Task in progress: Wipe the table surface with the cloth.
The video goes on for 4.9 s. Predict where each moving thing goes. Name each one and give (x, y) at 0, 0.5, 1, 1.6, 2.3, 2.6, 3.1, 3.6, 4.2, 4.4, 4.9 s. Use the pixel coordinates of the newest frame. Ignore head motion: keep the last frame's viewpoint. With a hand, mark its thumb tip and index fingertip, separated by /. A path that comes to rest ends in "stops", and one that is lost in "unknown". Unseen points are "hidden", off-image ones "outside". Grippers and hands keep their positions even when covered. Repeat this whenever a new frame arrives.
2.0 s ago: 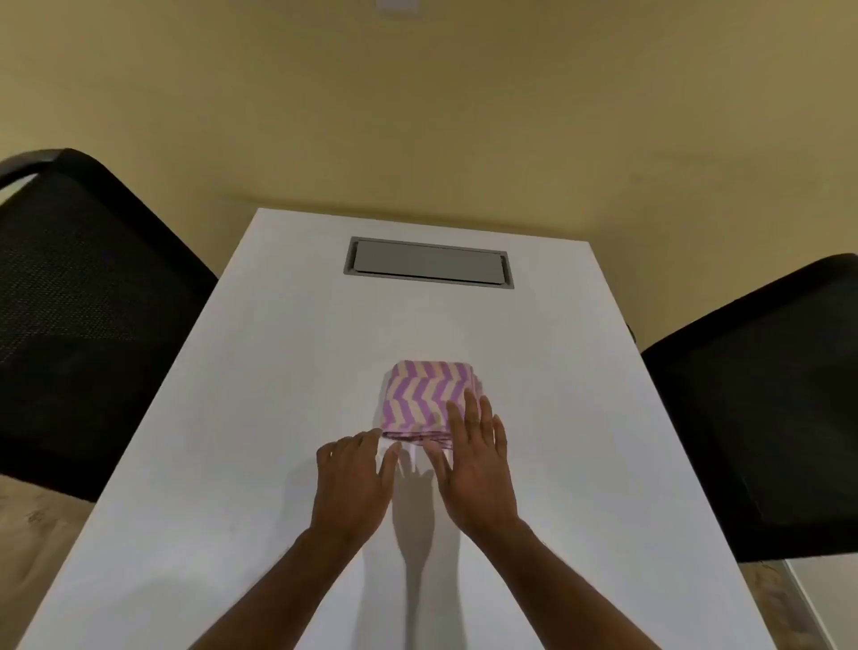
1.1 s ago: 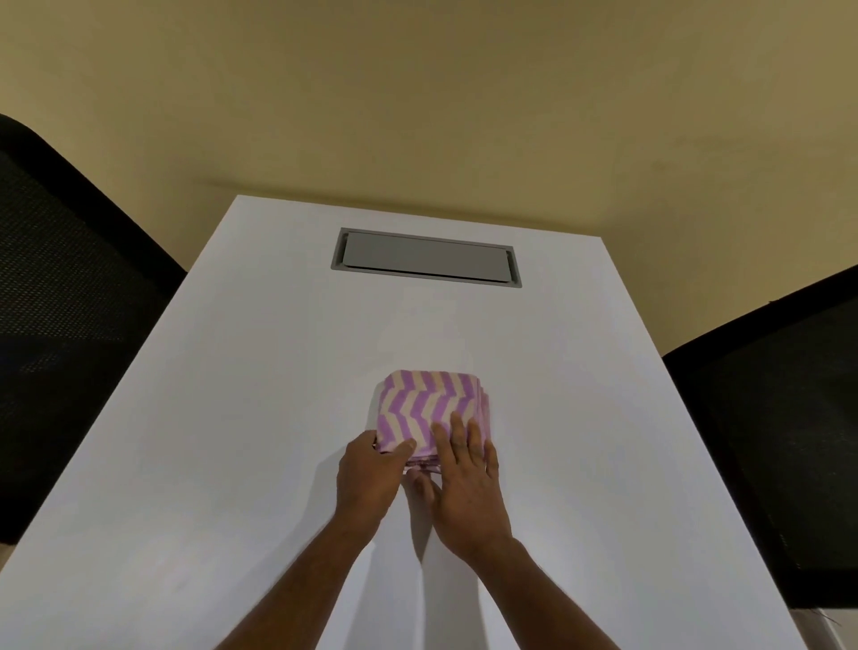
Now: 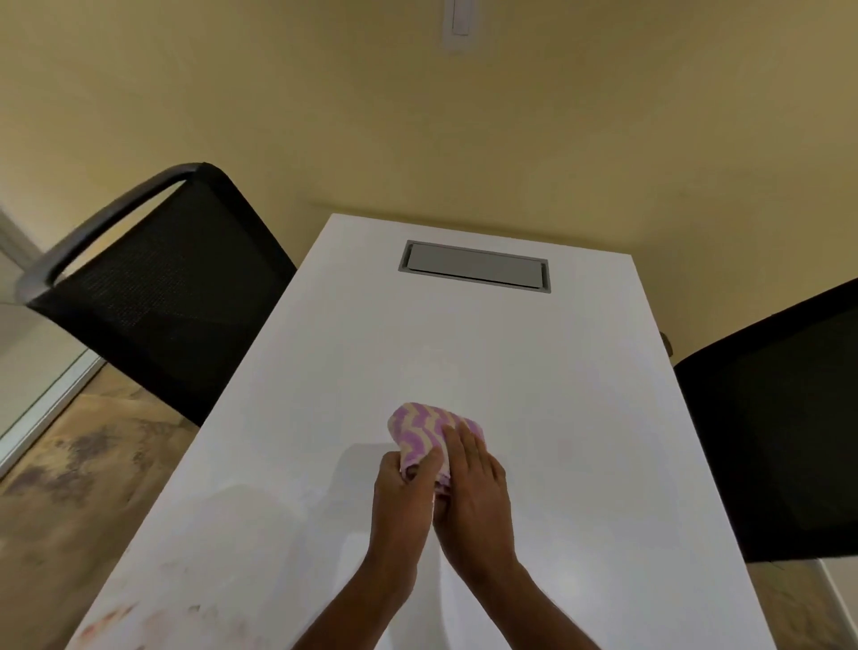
purple and cream zigzag cloth: (436, 441) (416, 562) outside outside outside outside outside outside outside outside outside
left hand: (428, 446)/(420, 450) (340, 639)/(320, 614) outside outside outside outside outside outside outside outside outside
right hand: (433, 487)/(450, 435) (442, 598)/(429, 532) outside/(365, 628) outside outside outside outside outside outside outside outside

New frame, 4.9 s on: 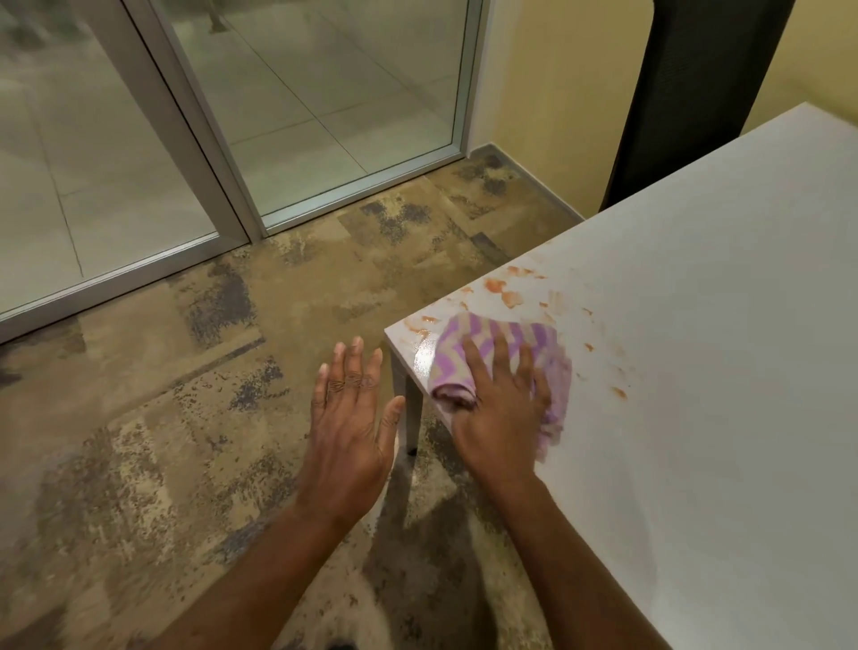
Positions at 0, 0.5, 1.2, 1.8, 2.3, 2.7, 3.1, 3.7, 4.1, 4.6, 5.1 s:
purple and cream zigzag cloth: (500, 374) (479, 381) (499, 391) (497, 379) (576, 369) (631, 421) (564, 383) (565, 341) (635, 348) (616, 339) (579, 289)
left hand: (394, 399)/(371, 347) (380, 377)/(361, 328) (393, 353)/(376, 310) (419, 355)/(413, 313) (480, 372)/(462, 329) (496, 361)/(466, 322) (491, 363)/(468, 322) (494, 365)/(471, 324) (497, 338)/(473, 296) (483, 342)/(466, 299) (480, 339)/(454, 287)
right hand: (442, 390)/(471, 332) (452, 415)/(445, 367) (464, 428)/(466, 375) (449, 408)/(461, 359) (532, 375)/(547, 325) (591, 449)/(618, 394) (519, 385)/(528, 347) (516, 353)/(532, 301) (588, 349)/(617, 307) (576, 357)/(598, 311) (560, 305)/(566, 263)

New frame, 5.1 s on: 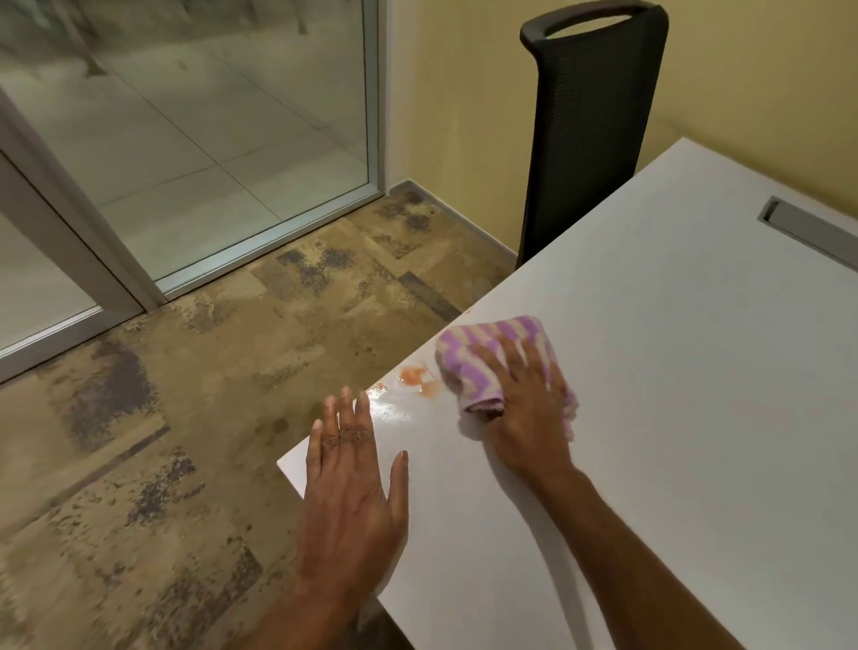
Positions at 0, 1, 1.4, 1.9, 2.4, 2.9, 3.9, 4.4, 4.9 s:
purple and cream zigzag cloth: (504, 370) (463, 368) (433, 481) (587, 448) (514, 628) (691, 527) (650, 486) (586, 392) (456, 416)
left hand: (397, 456)/(358, 397) (396, 450)/(343, 396) (363, 467)/(321, 412) (411, 491)/(374, 431) (407, 506)/(375, 445) (446, 537)/(415, 473) (480, 518)/(446, 459) (480, 516)/(444, 457) (465, 513)/(418, 449)
right hand: (487, 391)/(486, 341) (426, 391)/(426, 332) (393, 540)/(385, 465) (551, 466)/(552, 402) outside/(462, 569) (633, 543)/(653, 480) (592, 511)/(613, 449) (530, 402)/(557, 350) (393, 461)/(406, 392)

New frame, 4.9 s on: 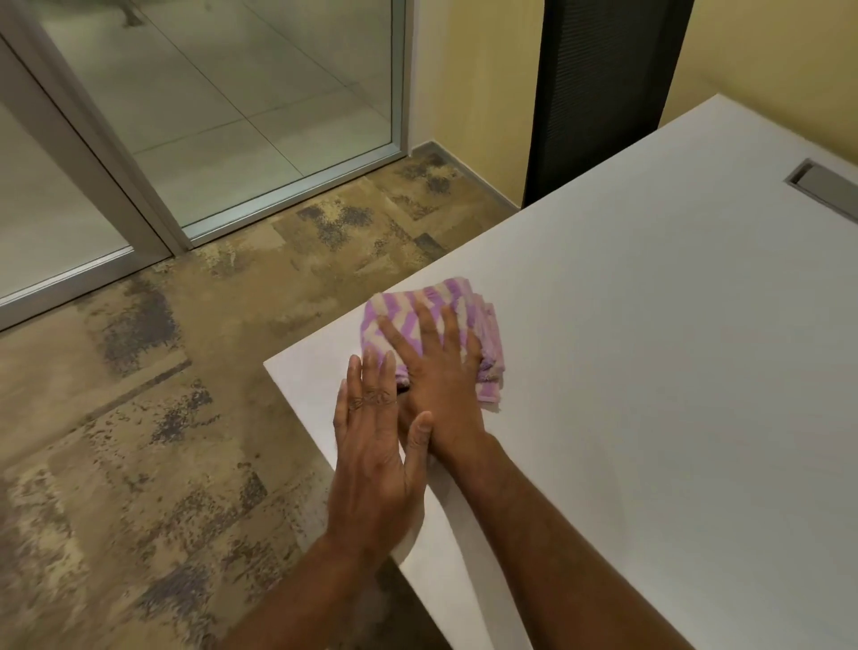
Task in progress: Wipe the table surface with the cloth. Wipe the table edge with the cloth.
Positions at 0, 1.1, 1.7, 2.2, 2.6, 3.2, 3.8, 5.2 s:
purple and cream zigzag cloth: (432, 338) (478, 517) (554, 629) outside outside outside outside (381, 579)
left hand: (421, 409)/(385, 352) (299, 498)/(291, 442) outside/(299, 559) outside outside outside outside/(239, 642) (247, 588)/(237, 519)
right hand: (369, 372)/(386, 312) (472, 535)/(459, 539) (553, 640)/(531, 635) outside outside outside outside (334, 560)/(373, 533)

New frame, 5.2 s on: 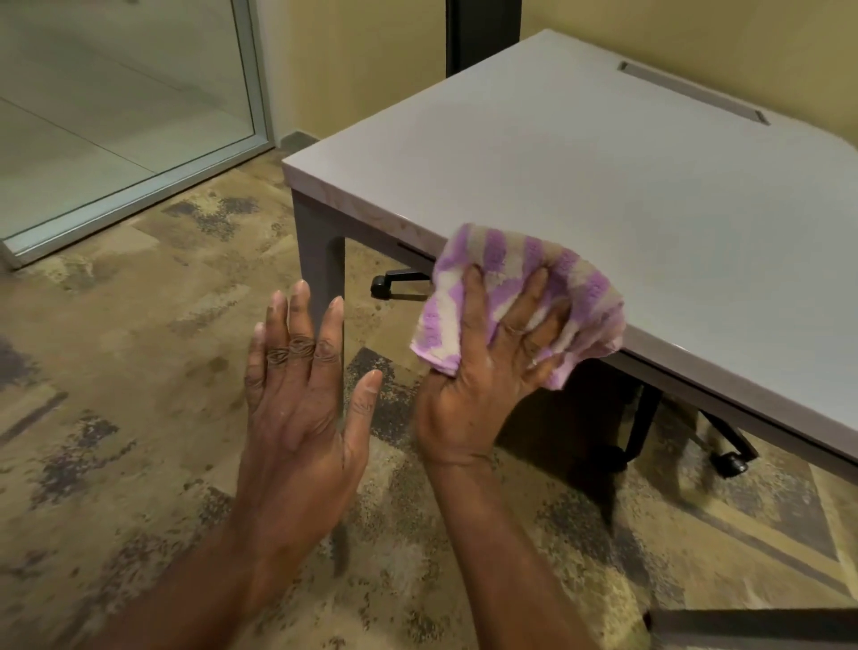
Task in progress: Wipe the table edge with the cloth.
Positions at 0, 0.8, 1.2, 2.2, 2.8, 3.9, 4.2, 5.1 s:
purple and cream zigzag cloth: (516, 302) (359, 232) (322, 213) (601, 354) (651, 376) (326, 110) (385, 109) outside
left hand: (370, 373)/(330, 299) (252, 297)/(215, 232) (249, 299)/(216, 237) (369, 346)/(326, 271) (333, 337)/(288, 250) (22, 172)/(20, 91) (137, 141)/(148, 93) (180, 93)/(220, 79)
right hand: (456, 313)/(487, 268) (278, 268)/(315, 192) (268, 262)/(266, 183) (546, 418)/(552, 327) (585, 433)/(627, 358) (302, 79)/(349, 108) (393, 81)/(413, 93) (405, 19)/outside

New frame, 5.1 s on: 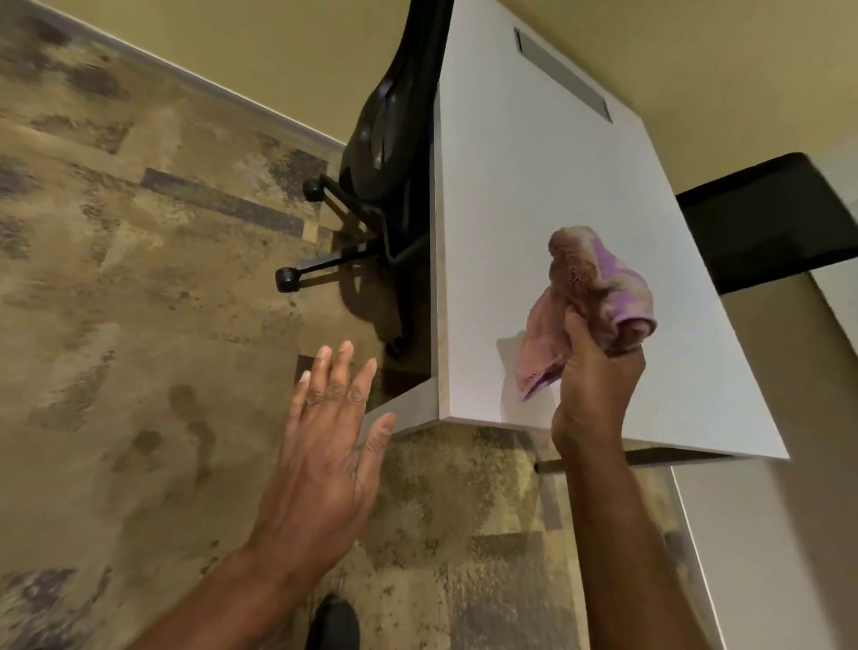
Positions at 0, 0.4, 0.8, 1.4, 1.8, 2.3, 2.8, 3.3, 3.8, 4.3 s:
purple and cream zigzag cloth: (583, 306) (480, 216) (444, 234) (445, 269) (449, 323) (459, 414) (451, 315) (455, 377) (455, 407) (457, 389)
left hand: (383, 418)/(371, 355) (359, 387)/(352, 338) (353, 400)/(344, 353) (369, 404)/(357, 357) (376, 388)/(360, 343) (389, 388)/(356, 336) (364, 412)/(341, 363) (331, 442)/(313, 399) (367, 374)/(361, 326) (437, 315)/(454, 284)
right hand: (566, 314)/(584, 300) (491, 253)/(496, 215) (439, 268)/(425, 235) (426, 311)/(414, 291) (434, 376)/(419, 355) (438, 487)/(428, 440) (439, 345)/(427, 309) (444, 437)/(426, 398) (436, 438)/(434, 409) (434, 419)/(427, 394)

